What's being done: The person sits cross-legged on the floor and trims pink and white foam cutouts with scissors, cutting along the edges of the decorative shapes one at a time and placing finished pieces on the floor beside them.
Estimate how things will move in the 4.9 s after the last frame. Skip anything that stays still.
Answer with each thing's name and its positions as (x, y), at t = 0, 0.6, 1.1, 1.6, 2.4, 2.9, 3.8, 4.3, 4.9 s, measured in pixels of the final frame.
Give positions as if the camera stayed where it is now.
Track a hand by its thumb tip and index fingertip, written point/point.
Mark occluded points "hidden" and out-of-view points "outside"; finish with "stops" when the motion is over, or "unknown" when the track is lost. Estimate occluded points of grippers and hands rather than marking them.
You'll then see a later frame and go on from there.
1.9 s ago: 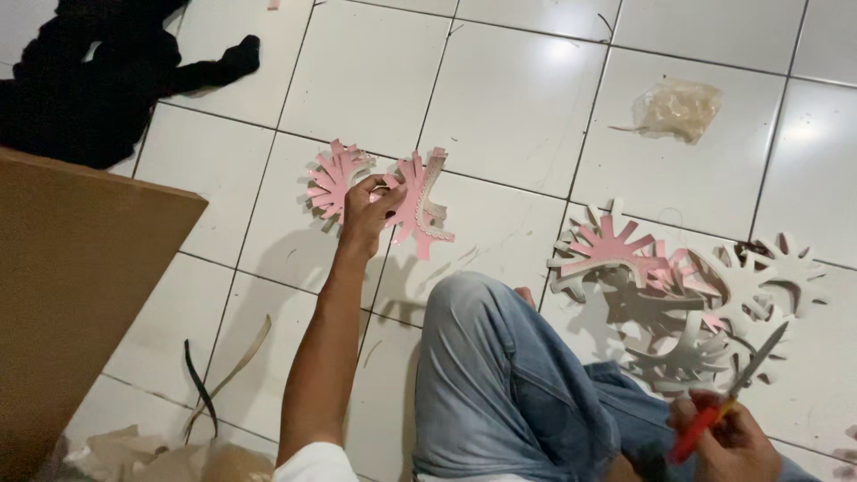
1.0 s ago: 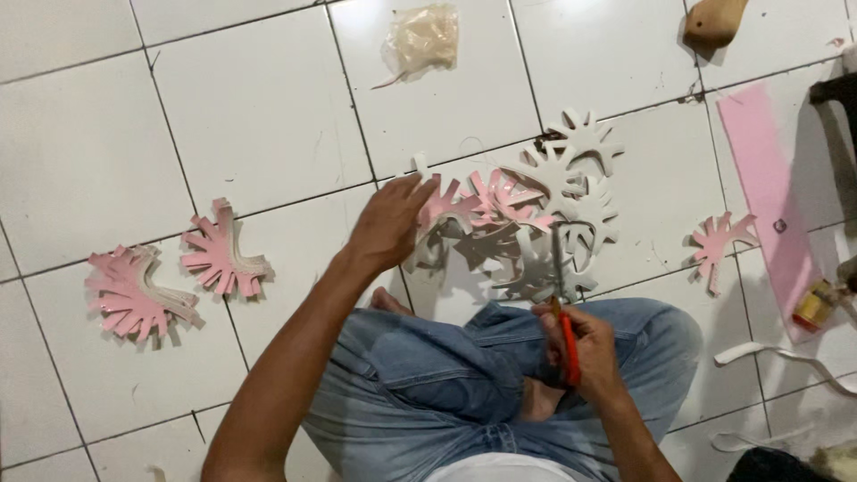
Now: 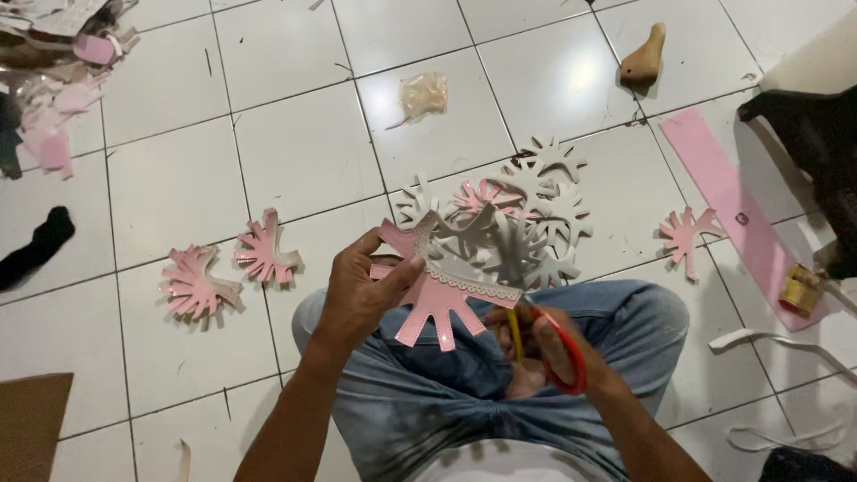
red and yellow handled scissors: (525, 316) (491, 281) (552, 194) (627, 166) (498, 174) (551, 146) (476, 210) stops
pink and white lace-trimmed foam cutout: (431, 284) (405, 348) (440, 308) (478, 278) (436, 274) (440, 289) (458, 316) (462, 289) (476, 302)
left hand: (419, 264)/(420, 243) (391, 361)/(394, 338) (443, 344)/(424, 338) (416, 248)/(438, 228) (435, 291)/(439, 271) (435, 307)/(447, 296) (389, 264)/(397, 240) (443, 269)/(441, 265) (450, 278)/(451, 277)
right hand: (542, 313)/(491, 320) (501, 312)/(502, 294) (522, 282)/(527, 256) (554, 259)/(551, 239) (477, 280)/(491, 254) (526, 228)/(536, 223) (499, 301)/(489, 294) (470, 274)/(467, 254) (463, 275)/(463, 272)

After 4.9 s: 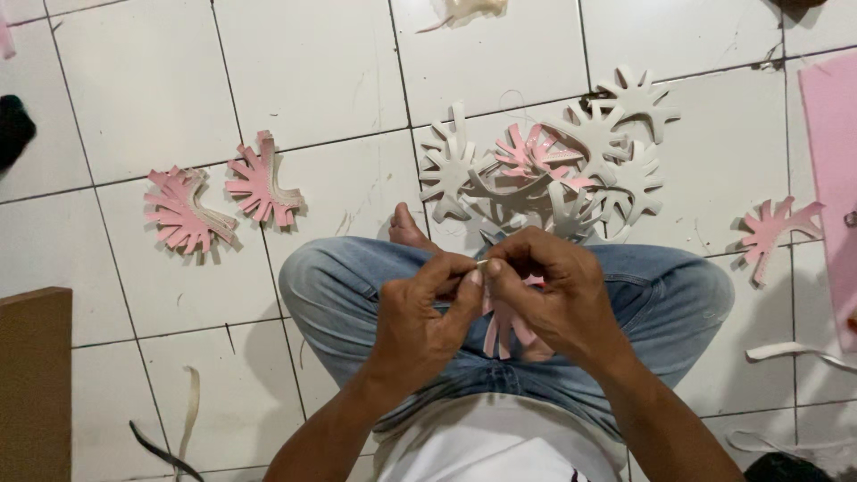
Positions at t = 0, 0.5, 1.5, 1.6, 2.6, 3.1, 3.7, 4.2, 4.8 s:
pink and white lace-trimmed foam cutout: (502, 305) (501, 303) (493, 270) (495, 271) (447, 288) (459, 270) (453, 257) (445, 281) (449, 266)
left hand: (476, 276)/(476, 271) (485, 279)/(482, 268) (486, 289)/(486, 262) (491, 291)/(490, 264) (398, 223)/(403, 228) (457, 259)/(449, 274) (453, 234)/(444, 242) (450, 250)/(436, 261) (444, 237)/(429, 251)
right hand: (492, 270)/(491, 264) (499, 278)/(500, 262) (512, 279)/(508, 265) (515, 274)/(518, 265) (537, 353)/(541, 359) (478, 287)/(483, 274) (483, 258)/(489, 225) (509, 254)/(494, 231) (498, 262)/(487, 279)

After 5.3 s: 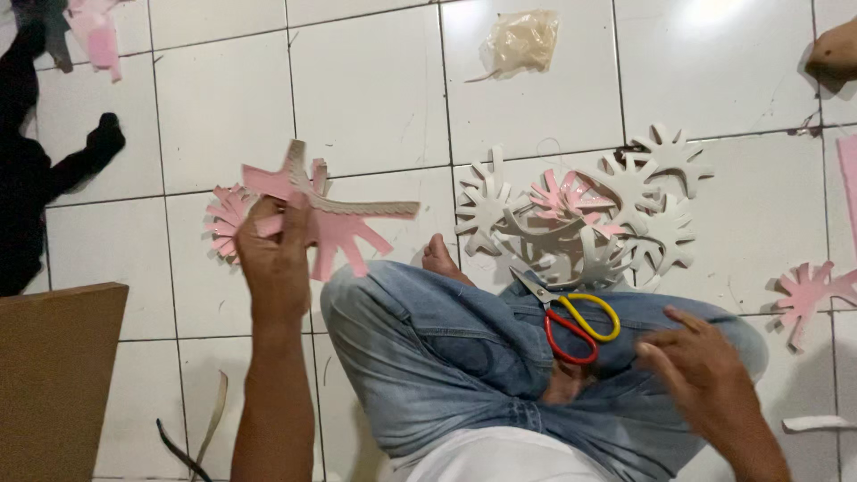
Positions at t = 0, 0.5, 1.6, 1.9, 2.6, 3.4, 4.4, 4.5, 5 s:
pink and white lace-trimmed foam cutout: (311, 210) (433, 290) (463, 308) (463, 309) (471, 310) (474, 309) (490, 310) stops
left hand: (295, 199)/(309, 211) (413, 267)/(420, 265) (472, 317)/(467, 277) (469, 320)/(467, 279) (480, 323)/(455, 248) (483, 321)/(471, 267) (497, 326)/(493, 317) (495, 324)/(498, 315) (490, 321)/(493, 310)
right hand: (647, 354)/(651, 358) (538, 325)/(556, 283) (549, 301)/(556, 295) (535, 328)/(537, 308) (519, 319)/(525, 309) (539, 318)/(545, 299) (517, 324)/(519, 302) (521, 330)/(521, 305) (511, 328)/(510, 316)

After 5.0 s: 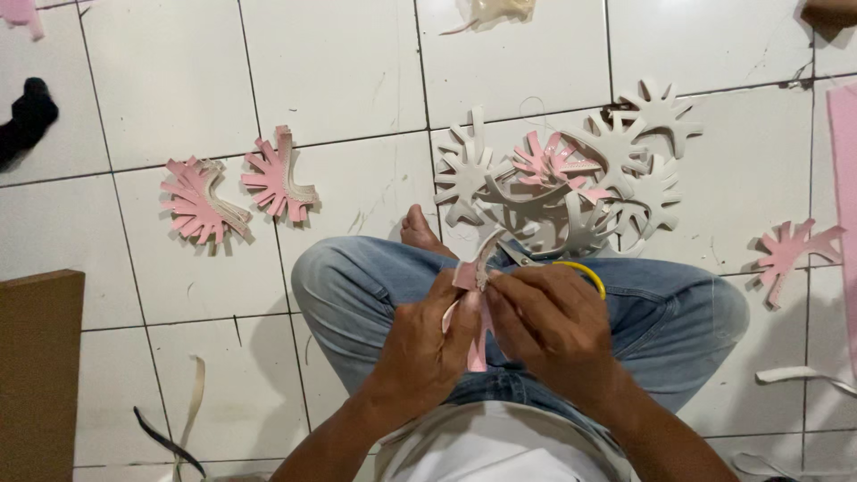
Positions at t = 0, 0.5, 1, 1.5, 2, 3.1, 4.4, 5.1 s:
pink and white lace-trimmed foam cutout: (475, 289) (477, 291) (476, 295) (487, 320) (498, 316) (507, 338) (798, 251) (805, 249)
left hand: (474, 296)/(476, 284) (472, 295)/(476, 282) (463, 284)/(476, 278) (451, 283)/(453, 291) (470, 294)/(470, 301) (459, 291)/(462, 303) (430, 222)/(426, 220) (422, 244)/(420, 236)
right hand: (496, 303)/(495, 291) (501, 293)/(508, 282) (564, 258)/(567, 251) (528, 300)/(545, 269) (529, 270)/(531, 271) (548, 232)/(557, 219) (780, 296)/(796, 296) (537, 296)/(551, 261)

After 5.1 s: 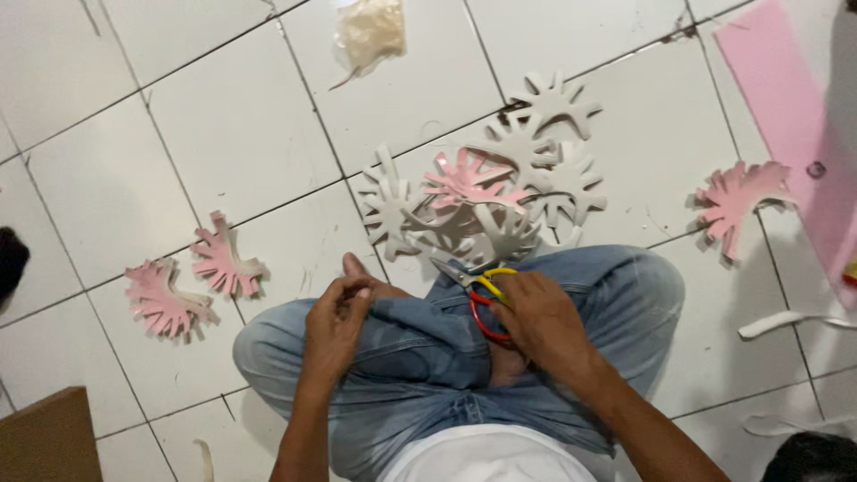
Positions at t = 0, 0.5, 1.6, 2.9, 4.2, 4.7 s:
red and yellow handled scissors: (470, 283) (537, 317) (527, 281) (518, 264) (503, 368) (502, 375)
pink and white lace-trimmed foam cutout: (449, 228) (448, 230) (473, 309) (402, 300) (383, 288) (384, 297)
left hand: (370, 286)/(370, 278) (444, 228)/(435, 193) (466, 294)/(468, 290) (334, 268)/(411, 252) (405, 308)/(401, 294) (409, 317)/(405, 305)
right hand: (494, 308)/(497, 271) (567, 347)/(566, 315) (493, 317)/(512, 305) (471, 309)/(485, 293) (562, 383)/(502, 405) (561, 372)/(506, 426)

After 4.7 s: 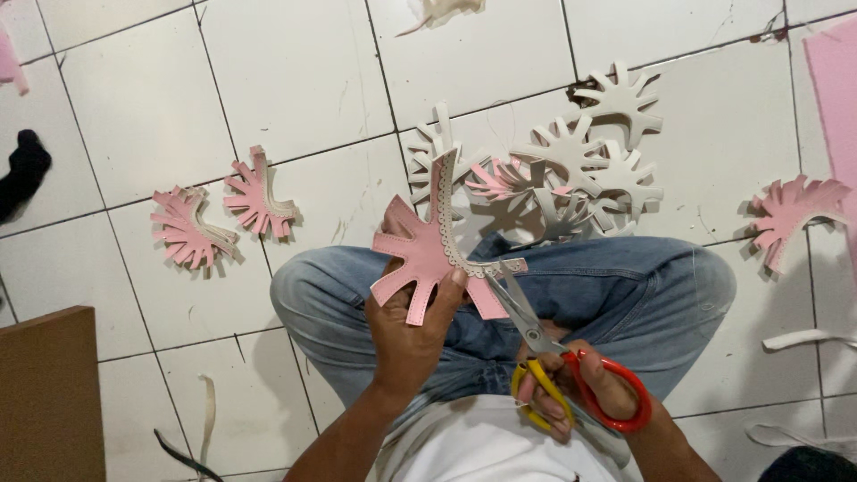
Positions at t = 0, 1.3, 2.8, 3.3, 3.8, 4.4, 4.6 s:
red and yellow handled scissors: (545, 347) (553, 301) (558, 249) (576, 199) (584, 190) (561, 193) (565, 200)
pink and white lace-trimmed foam cutout: (431, 254) (435, 256) (467, 267) (463, 236) (467, 225) (473, 232) (487, 286)
left hand: (457, 277)/(454, 265) (461, 284)/(456, 272) (482, 319)/(485, 303) (475, 290)/(480, 267) (475, 283)/(466, 243) (472, 280)/(470, 251) (467, 298)/(479, 268)
right hand: (600, 353)/(529, 400) (570, 337)/(588, 285) (507, 304)/(517, 276) (515, 275)/(522, 255) (512, 272)/(527, 240) (505, 265)/(503, 248) (504, 257)/(509, 236)

